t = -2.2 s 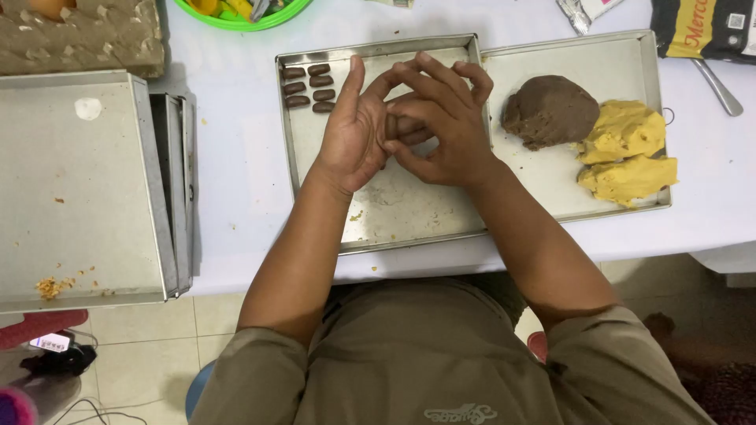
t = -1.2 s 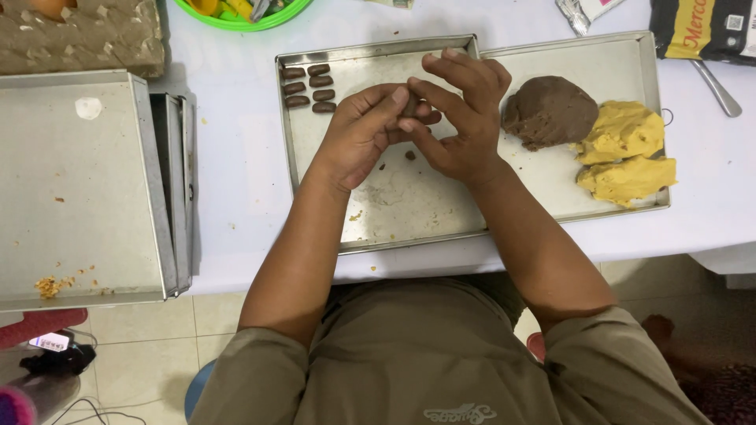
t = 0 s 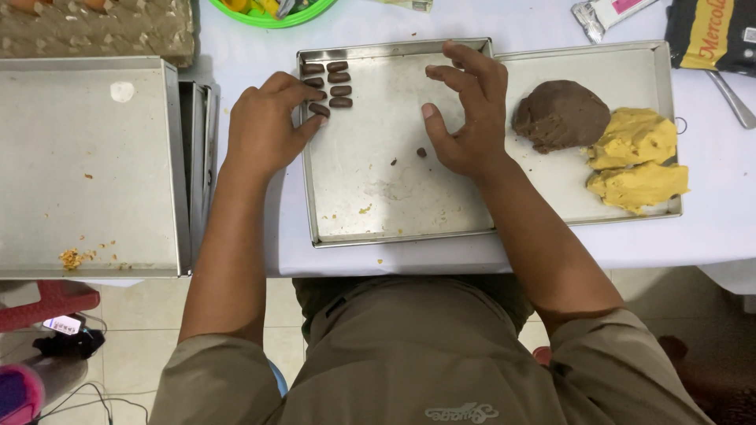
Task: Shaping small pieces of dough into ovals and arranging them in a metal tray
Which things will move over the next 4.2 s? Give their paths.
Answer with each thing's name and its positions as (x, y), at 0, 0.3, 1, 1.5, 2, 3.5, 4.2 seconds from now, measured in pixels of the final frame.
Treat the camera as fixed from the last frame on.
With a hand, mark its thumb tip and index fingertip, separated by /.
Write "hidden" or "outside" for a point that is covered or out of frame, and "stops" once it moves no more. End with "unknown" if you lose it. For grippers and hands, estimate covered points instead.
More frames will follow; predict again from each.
left hand: (319, 122)/(319, 96) (323, 118)/(315, 102) (323, 114)/(315, 98) (330, 111)/(319, 103) (342, 110)/(336, 103) (303, 100)/(305, 105) (298, 101)/(300, 105)
right hand: (430, 104)/(429, 73) (432, 103)/(431, 75) (435, 103)/(431, 77) (435, 101)/(430, 78) (435, 103)/(431, 79) (586, 156)/(593, 148) (562, 147)/(594, 122)

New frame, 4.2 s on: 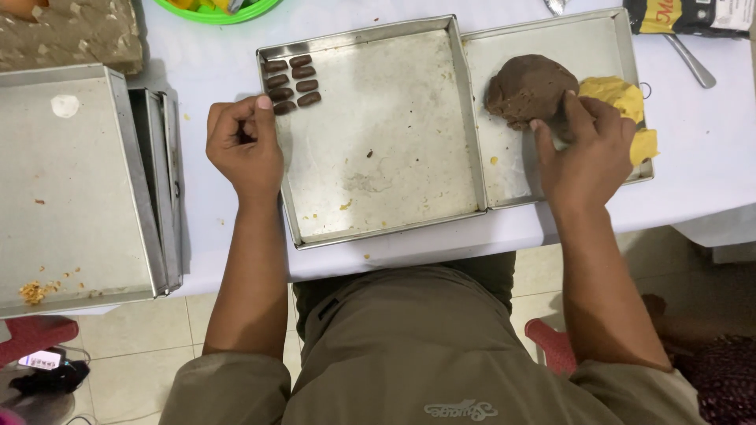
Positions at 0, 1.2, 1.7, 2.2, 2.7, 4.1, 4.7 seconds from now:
brown oval dough piece: hidden (562, 136) (517, 152) (549, 146) (403, 146) (370, 152) (370, 153)
left hand: (262, 100)/(266, 104) (259, 98)/(263, 105) (260, 100)/(264, 106) (260, 100)/(265, 107) (258, 103)/(265, 111) (215, 102)/(225, 114) (223, 105)/(233, 115)
right hand: (537, 123)/(566, 94) (551, 131)/(557, 118) (514, 155)/(523, 146) (548, 151)/(564, 137) (407, 154)/(407, 131) (380, 146)/(370, 137) (389, 164)/(365, 154)

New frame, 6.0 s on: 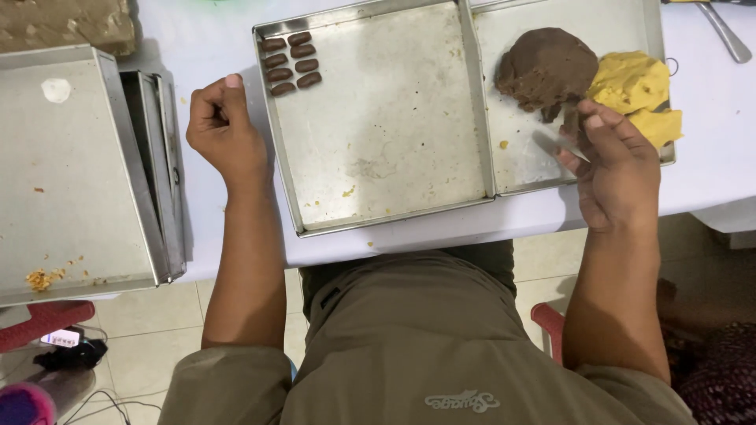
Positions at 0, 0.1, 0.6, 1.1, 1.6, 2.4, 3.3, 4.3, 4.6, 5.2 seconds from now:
brown oval dough piece: (584, 120) (569, 121) (542, 124) hidden hidden hidden hidden hidden hidden (341, 133)
left hand: (230, 81)/(239, 96) (232, 81)/(238, 94) (222, 79)/(230, 93) (263, 74)/(355, 32) (237, 100)/(303, 41) (270, 91)/(350, 51) (250, 111)/(329, 42) (248, 105)/(329, 41) (251, 107)/(332, 43) (253, 98)/(330, 41)
right hand: (590, 118)/(591, 112) (566, 131)/(578, 108) (551, 116)/(532, 127) (353, 143)/(348, 139) (347, 168)/(329, 116) (357, 219)/(321, 159) (357, 187)/(332, 131) (360, 211)/(325, 163) (362, 216)/(327, 171) (367, 151)/(350, 96)

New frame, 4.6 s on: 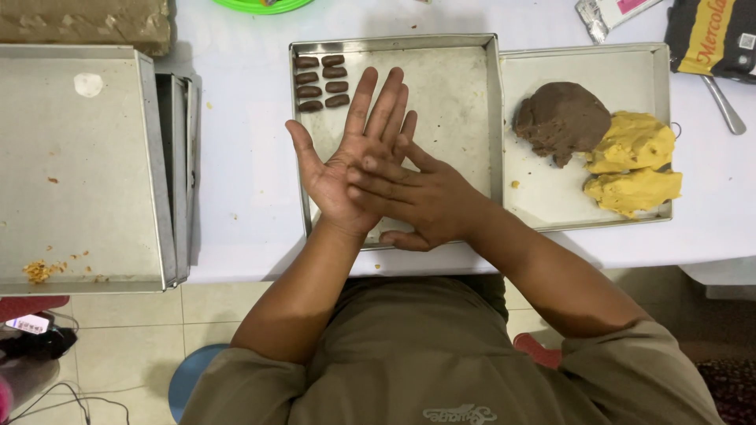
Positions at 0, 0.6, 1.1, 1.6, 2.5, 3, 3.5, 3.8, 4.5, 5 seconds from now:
brown oval dough piece: hidden (371, 158) (390, 166) (394, 166) (406, 151) (370, 134) (307, 122) (313, 120) stops
left hand: (286, 122)/(372, 72) (291, 115)/(372, 71) (348, 103)/(420, 99) (357, 103)/(425, 100) (392, 146)/(410, 146) (376, 143)/(370, 136) (312, 129)/(306, 111) (319, 133)/(310, 105) (303, 128)/(307, 119) (319, 128)/(312, 110)
right hand: (379, 239)/(352, 193) (393, 178)/(385, 125) (391, 179)/(376, 140) (391, 175)/(387, 149) (404, 162)/(401, 132) (395, 177)/(408, 118) (401, 169)/(407, 123) (403, 168)/(408, 122) (407, 160)/(408, 129) (408, 162)/(408, 129)

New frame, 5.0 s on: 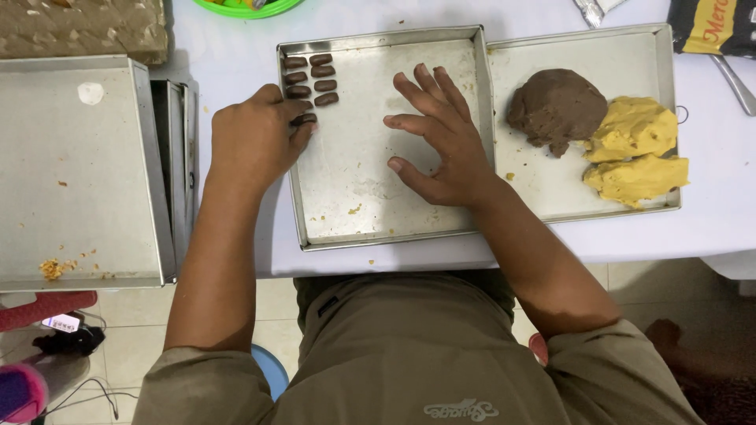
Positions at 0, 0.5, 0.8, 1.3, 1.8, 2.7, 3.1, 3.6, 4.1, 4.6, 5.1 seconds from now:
left hand: (310, 128)/(303, 110) (342, 132)/(329, 97) (343, 127)/(333, 104) (355, 125)/(334, 87) (357, 109)/(330, 72) (366, 107)/(329, 63) (366, 98)/(329, 55) (301, 96)/(300, 63) (255, 131)/(282, 88) (245, 136)/(284, 100) (246, 137)/(288, 107)
right hand: (390, 156)/(388, 123) (390, 155)/(387, 123) (391, 153)/(387, 125) (391, 152)/(386, 127) (393, 151)/(387, 128) (393, 151)/(387, 131) (398, 148)/(388, 136) (557, 118)/(573, 94) (524, 154)/(555, 148) (535, 147)/(551, 152) (536, 146)/(550, 157)

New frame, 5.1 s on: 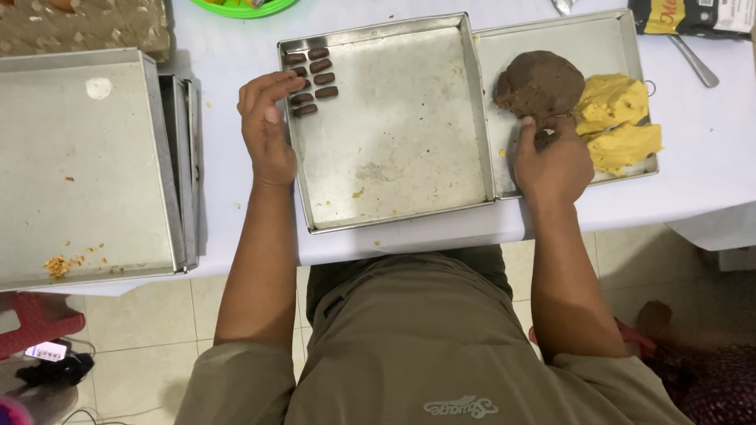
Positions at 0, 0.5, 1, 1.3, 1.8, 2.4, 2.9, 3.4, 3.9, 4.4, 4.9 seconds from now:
small lump of brown dough: (543, 137) (542, 140) (541, 144) (539, 140) (536, 146) (534, 141) (524, 141) (520, 142) (531, 138) (436, 98) (398, 100)
left hand: (267, 109)/(302, 85) (262, 111)/(302, 89) (260, 107)/(301, 90) (249, 110)/(298, 90) (248, 110)/(299, 90) (249, 108)/(304, 89) (249, 104)/(307, 86) (253, 107)/(303, 92) (252, 105)/(297, 89) (406, 141)/(402, 91) (393, 112)/(389, 91)
right hand: (530, 120)/(543, 131) (531, 126)/(540, 134) (531, 127)/(533, 135) (529, 133)/(532, 134) (519, 133)/(530, 135) (522, 150)/(538, 132) (521, 158)/(521, 134) (520, 158)/(522, 131) (528, 144)/(529, 122) (425, 106)/(425, 85) (410, 94)/(401, 97)

